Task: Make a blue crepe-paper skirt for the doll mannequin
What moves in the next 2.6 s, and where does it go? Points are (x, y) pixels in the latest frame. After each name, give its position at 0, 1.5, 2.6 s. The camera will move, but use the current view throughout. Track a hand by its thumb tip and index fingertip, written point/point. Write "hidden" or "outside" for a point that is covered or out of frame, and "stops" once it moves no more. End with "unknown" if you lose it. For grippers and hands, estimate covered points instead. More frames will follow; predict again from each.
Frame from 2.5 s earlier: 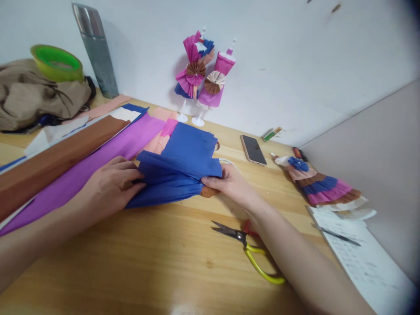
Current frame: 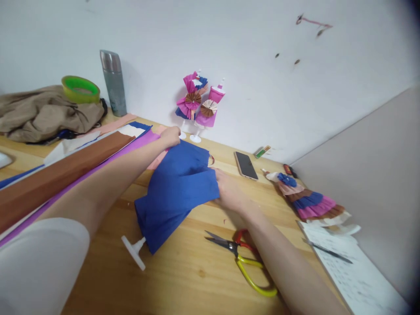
doll mannequin with brown bodice and white stand: (176, 214) (167, 187) (194, 201)
blue crepe paper sheet: (180, 182) (193, 111) (162, 173)
purple crepe paper sheet: (135, 144) (141, 147) (103, 181)
left hand: (186, 139)/(183, 136) (165, 77)/(172, 50) (165, 170)/(192, 151)
right hand: (200, 190)/(199, 189) (160, 201)/(159, 194) (199, 244)/(184, 236)

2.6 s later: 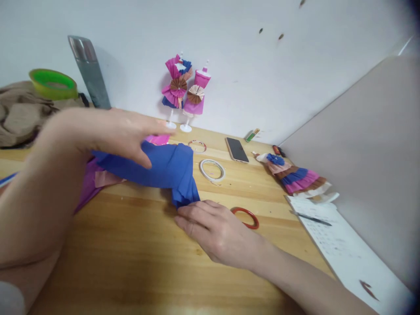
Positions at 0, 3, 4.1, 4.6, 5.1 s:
doll mannequin with brown bodice and white stand: (185, 188) (184, 175) stops
scissors with red and yellow handles: (238, 222) (167, 243) (163, 270) (183, 227) (219, 202)
right hand: (192, 227)/(178, 222) (172, 215)/(146, 243) (149, 285)/(139, 275) (183, 233)/(173, 218) (215, 205)/(209, 193)

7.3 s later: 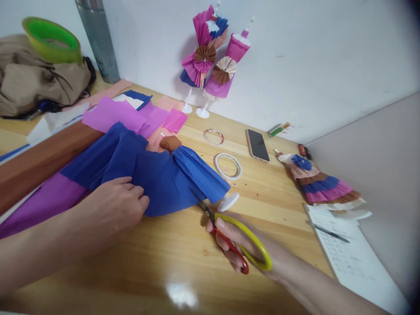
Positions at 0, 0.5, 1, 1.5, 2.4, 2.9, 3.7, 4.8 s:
blue crepe paper sheet: (136, 168) (132, 172) (133, 171) (132, 171) (130, 170) (129, 170) (127, 170) (125, 166)
scissors with red and yellow handles: (220, 224) (218, 226) (222, 232) (214, 228) (212, 229) (208, 226) (214, 239) (210, 231)
left hand: (135, 204)/(134, 214) (177, 202)/(175, 213) (176, 206)/(174, 216) (176, 206)/(174, 217) (177, 206)/(175, 213) (180, 208)/(176, 215) (170, 206)/(169, 217) (168, 196)/(158, 206)
right hand: (216, 217)/(212, 231) (214, 218)/(206, 230) (219, 223)/(207, 236) (209, 214)/(202, 232) (208, 212)/(200, 233) (204, 211)/(196, 229) (213, 223)/(200, 245) (207, 216)/(196, 235)

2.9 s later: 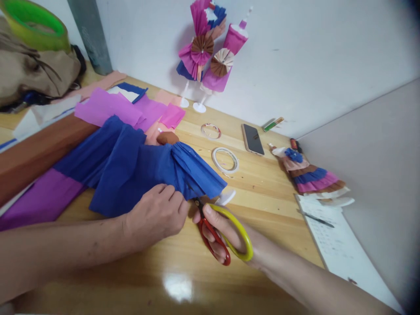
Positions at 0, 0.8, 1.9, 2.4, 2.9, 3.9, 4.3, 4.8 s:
scissors with red and yellow handles: (208, 217) (214, 229) (211, 222) (208, 218) stops
left hand: (180, 201)/(176, 208) (170, 200)/(169, 210) (168, 190)/(158, 200) (169, 189)/(160, 201) (169, 190)/(160, 202) (169, 190)/(160, 201) (170, 190)/(161, 203) (171, 196)/(165, 206)
right hand: (205, 203)/(196, 221) (213, 214)/(201, 236) (208, 207)/(196, 226) (204, 206)/(195, 225) (203, 205)/(195, 225) (205, 205)/(200, 226) (201, 204)/(197, 224) (202, 210)/(200, 228)

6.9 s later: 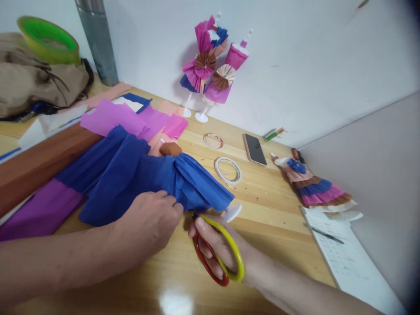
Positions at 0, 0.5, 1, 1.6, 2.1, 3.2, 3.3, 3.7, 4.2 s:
scissors with red and yellow handles: (202, 227) (202, 224) (199, 219) (197, 217) (198, 217) (196, 210) stops
left hand: (167, 214)/(165, 227) (168, 212)/(166, 226) (165, 216)/(167, 231) (167, 217)/(170, 231) (169, 214)/(168, 229) (167, 219)/(169, 232) (167, 219)/(168, 233) (166, 218)/(169, 233) (165, 221)/(168, 236)
right hand: (198, 216)/(190, 238) (199, 208)/(188, 231) (194, 200)/(183, 223) (193, 198)/(184, 222) (191, 201)/(186, 223) (183, 190)/(185, 222) (184, 192)/(185, 222) (182, 195)/(184, 223) (187, 189)/(190, 233)

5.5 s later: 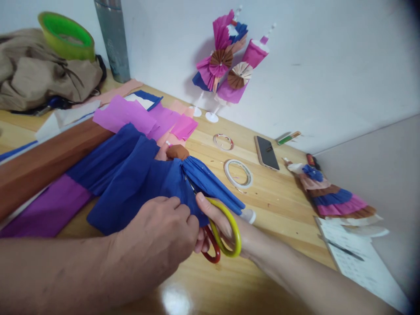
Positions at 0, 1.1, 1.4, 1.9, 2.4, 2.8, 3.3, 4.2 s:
doll mannequin with brown bodice and white stand: (210, 181) (210, 181) (210, 181) (210, 181) (210, 181) (210, 181) (210, 181) (203, 196)
blue crepe paper sheet: (138, 177) (139, 179) (138, 179) (136, 173) (139, 193) (140, 195) (140, 196) (134, 189)
scissors with red and yellow handles: (206, 209) (205, 205) (206, 206) (218, 243) (269, 204) (248, 198) stops
left hand: (175, 228)/(177, 245) (174, 234)/(182, 249) (168, 232)/(176, 245) (158, 234)/(153, 244) (169, 171)/(164, 170) (171, 175)/(161, 177) (175, 180)/(163, 183) (185, 174)/(172, 176)
right hand: (191, 192)/(192, 227) (191, 190)/(193, 226) (194, 186)/(195, 227) (211, 235)/(202, 255) (258, 208)/(259, 198) (253, 203)/(247, 190) (239, 216)/(237, 225) (216, 240)/(216, 247)

